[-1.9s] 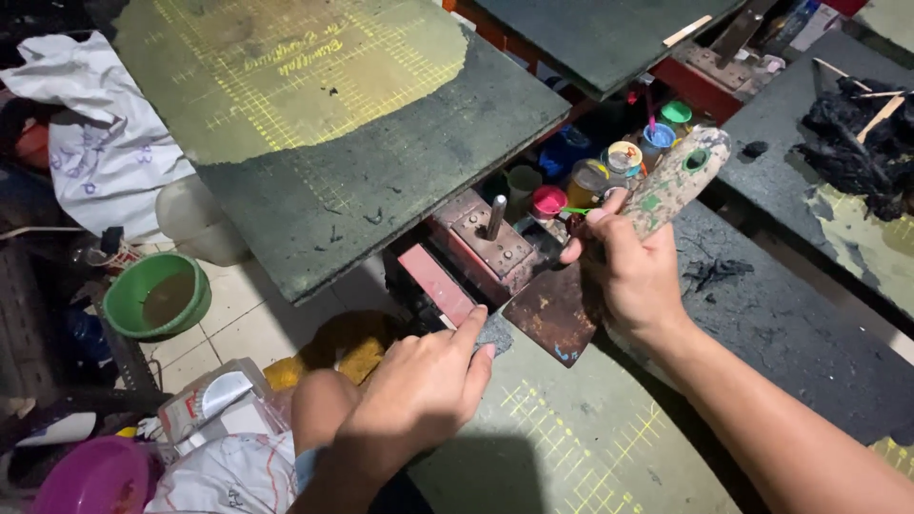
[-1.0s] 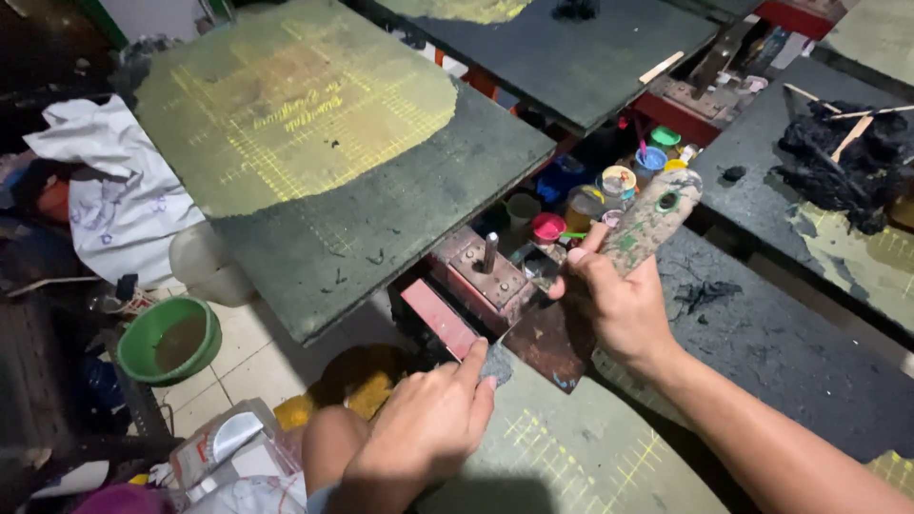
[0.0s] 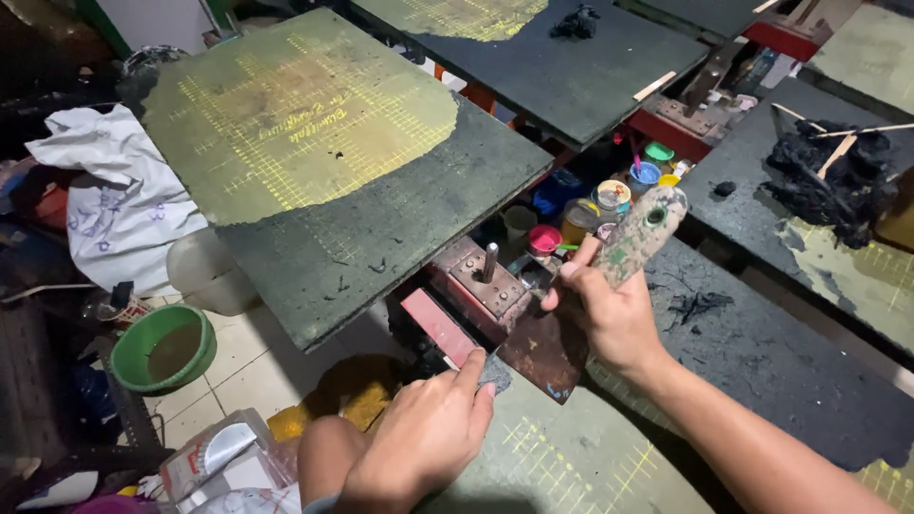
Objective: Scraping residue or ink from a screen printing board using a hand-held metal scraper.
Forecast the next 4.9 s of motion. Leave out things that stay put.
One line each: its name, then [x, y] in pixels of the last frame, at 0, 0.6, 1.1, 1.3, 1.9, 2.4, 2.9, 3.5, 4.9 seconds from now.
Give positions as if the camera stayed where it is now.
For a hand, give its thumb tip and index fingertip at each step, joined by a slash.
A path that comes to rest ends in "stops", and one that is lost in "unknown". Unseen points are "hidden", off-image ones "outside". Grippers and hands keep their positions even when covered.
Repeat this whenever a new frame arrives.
rusty metal scraper with paint-stained handle: [594, 293] [593, 293] [589, 293] [586, 292] [585, 286] [579, 286] [577, 288] [578, 279] [591, 292]
left hand: [489, 392]/[479, 352] [489, 389]/[479, 361] [487, 388]/[474, 374] [487, 388]/[474, 382] [486, 387]/[475, 376] [488, 389]/[476, 369] [488, 387]/[475, 379] [484, 395]/[471, 366] [511, 340]/[519, 329]
right hand: [567, 265]/[567, 280] [569, 262]/[569, 282] [569, 258]/[564, 277] [569, 255]/[564, 274] [565, 256]/[563, 264] [551, 253]/[549, 267] [561, 247]/[543, 286] [555, 245]/[552, 269] [563, 262]/[558, 281]

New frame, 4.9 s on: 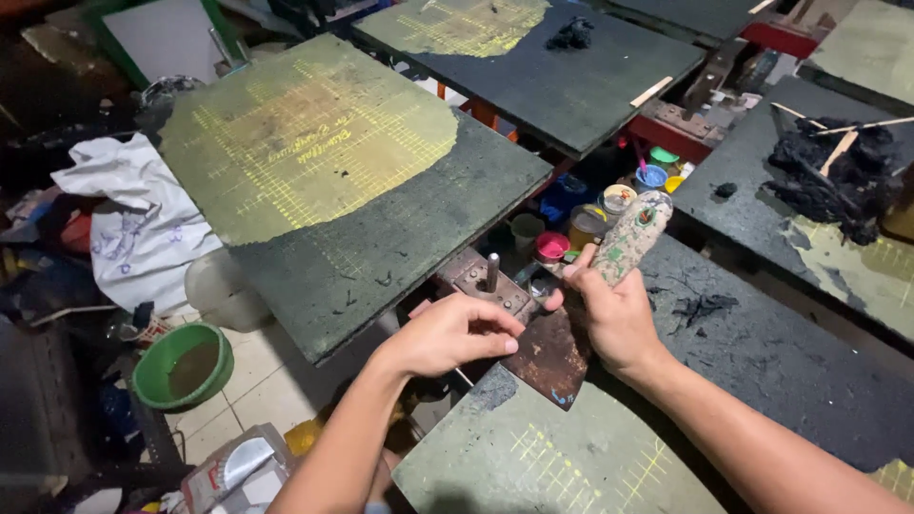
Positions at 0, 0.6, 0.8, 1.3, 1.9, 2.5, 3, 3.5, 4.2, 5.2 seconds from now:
left hand: [514, 346]/[522, 335] [513, 345]/[517, 339] [510, 346]/[513, 341] [518, 352]/[523, 347] [510, 344]/[512, 341] [500, 320]/[512, 318] [480, 416]/[475, 363] [491, 419]/[484, 363] [497, 427]/[484, 363] [497, 424]/[476, 370]
right hand: [562, 268]/[557, 287] [553, 273]/[554, 290] [548, 273]/[549, 291] [570, 260]/[561, 290] [553, 279]/[550, 295] [581, 244]/[566, 265] [574, 262]/[578, 274] [566, 264]/[561, 294] [552, 266]/[549, 296] [573, 257]/[573, 273]

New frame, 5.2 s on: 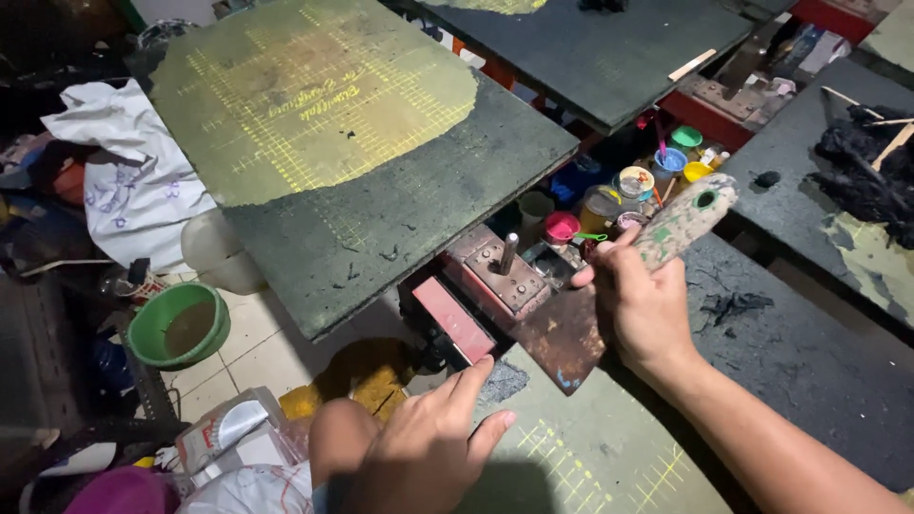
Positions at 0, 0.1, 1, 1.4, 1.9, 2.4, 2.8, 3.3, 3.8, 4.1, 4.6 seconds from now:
rusty metal scraper with paint-stained handle: [624, 280] [608, 288] [620, 284] [620, 293] [611, 290] [649, 279] [650, 302] [643, 311] [639, 316] [635, 303] [659, 277]
left hand: [507, 418]/[487, 360] [506, 420]/[487, 363] [507, 416]/[492, 358] [503, 412]/[494, 357] [504, 414]/[493, 359] [495, 407]/[502, 331] [518, 429]/[526, 378] [510, 429]/[520, 377] [504, 426]/[521, 376] [500, 430]/[514, 350] [525, 432]/[538, 384]
right hand: [606, 246]/[604, 263] [586, 256]/[589, 271] [598, 252]/[596, 270] [597, 258]/[588, 288] [583, 256]/[580, 284] [636, 246]/[637, 254] [626, 266]/[625, 288] [620, 272]/[614, 297] [611, 286]/[607, 308] [630, 257]/[618, 262] [635, 243]/[638, 254]

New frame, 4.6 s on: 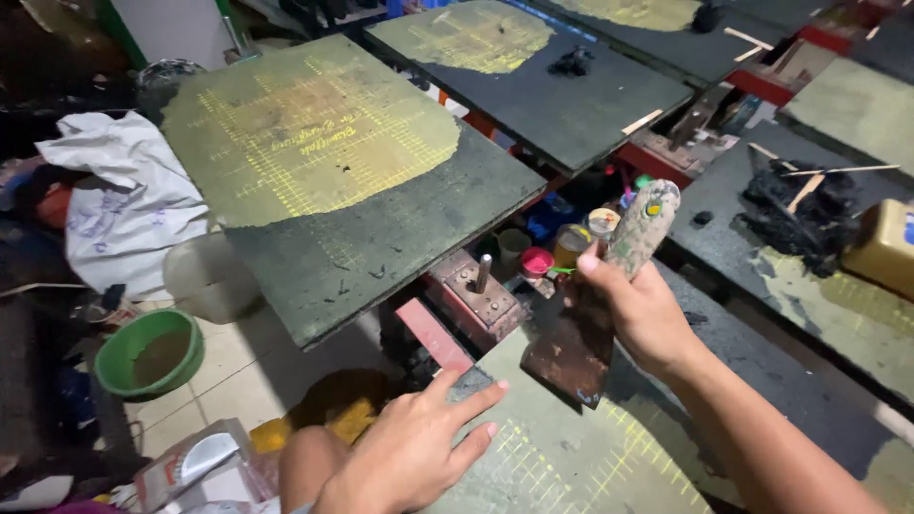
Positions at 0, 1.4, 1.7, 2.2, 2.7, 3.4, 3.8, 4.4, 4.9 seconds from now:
rusty metal scraper with paint-stained handle: [603, 290] [620, 369] [615, 387] [621, 369] [622, 378] [626, 383] [625, 385] [634, 380] [626, 392]
left hand: [492, 426]/[505, 387] [473, 409]/[478, 371] [473, 415]/[490, 389] [477, 417]/[497, 395] [475, 419]/[479, 374] [487, 433]/[488, 396] [482, 431]/[486, 396] [481, 437]/[486, 392] [483, 437]/[485, 379]
right hand: [582, 261]/[586, 271] [604, 374]/[592, 350] [564, 409]/[551, 383] [569, 373]/[559, 365] [566, 386]/[567, 378] [564, 384]/[570, 384] [559, 391]/[559, 381] [576, 374]/[571, 374] [564, 386]/[566, 391]

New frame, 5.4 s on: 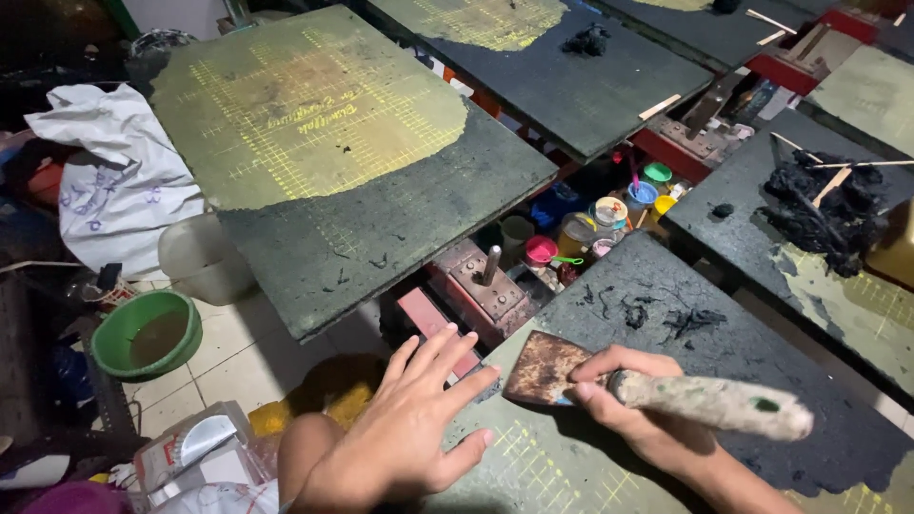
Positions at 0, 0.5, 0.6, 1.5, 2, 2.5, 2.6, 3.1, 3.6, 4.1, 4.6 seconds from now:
rusty metal scraper with paint-stained handle: [647, 390] [641, 392] [651, 391] [644, 384] [641, 381] [634, 387] [637, 385] [640, 385] [636, 393] [633, 395] [668, 378]
left hand: [488, 438]/[496, 373] [489, 436]/[495, 375] [487, 436]/[495, 375] [498, 444]/[492, 367] [495, 439]/[494, 368] [492, 438]/[496, 368] [491, 438]/[496, 365] [489, 435]/[495, 370] [482, 430]/[494, 356] [474, 426]/[494, 356] [511, 449]/[520, 378]
right hand: [577, 388]/[576, 390] [573, 386]/[570, 389] [581, 384]/[583, 393] [574, 376]/[576, 386] [577, 380]/[576, 388] [566, 388]/[571, 399] [570, 386]/[573, 397] [577, 389]/[575, 395] [565, 396]/[564, 399] [562, 397]/[566, 402] [639, 350]/[600, 354]

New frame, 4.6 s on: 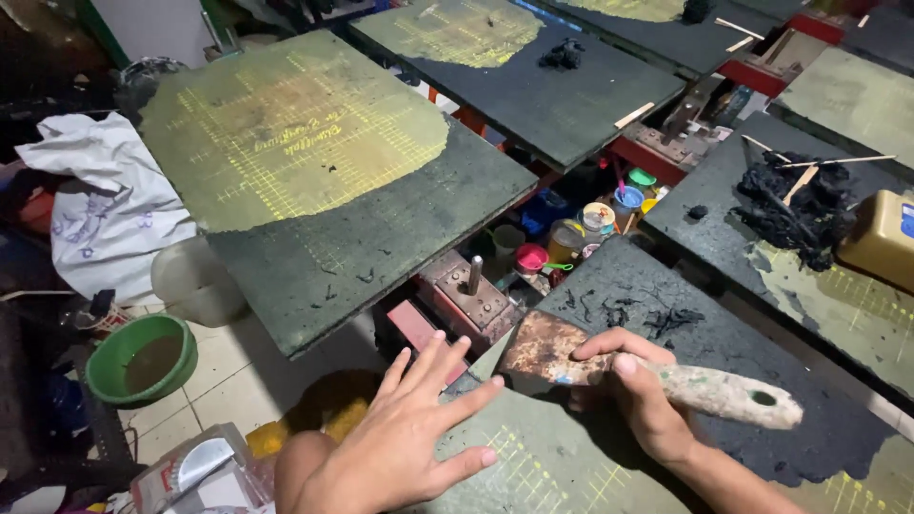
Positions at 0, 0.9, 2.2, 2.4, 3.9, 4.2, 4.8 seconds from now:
rusty metal scraper with paint-stained handle: [643, 378] [629, 302] [575, 316] [577, 319] [560, 316] [557, 308] [540, 297]
left hand: [494, 454]/[503, 385] [489, 452]/[480, 392] [473, 427]/[482, 389] [472, 424]/[479, 387] [453, 418]/[463, 377] [456, 416]/[460, 371] [458, 410]/[450, 395]
right hand: [613, 352]/[579, 358] [610, 269]/[601, 278] [567, 297]/[571, 302] [566, 299]/[570, 301] [549, 293]/[554, 300] [547, 276]/[551, 292] [526, 269]/[531, 275]

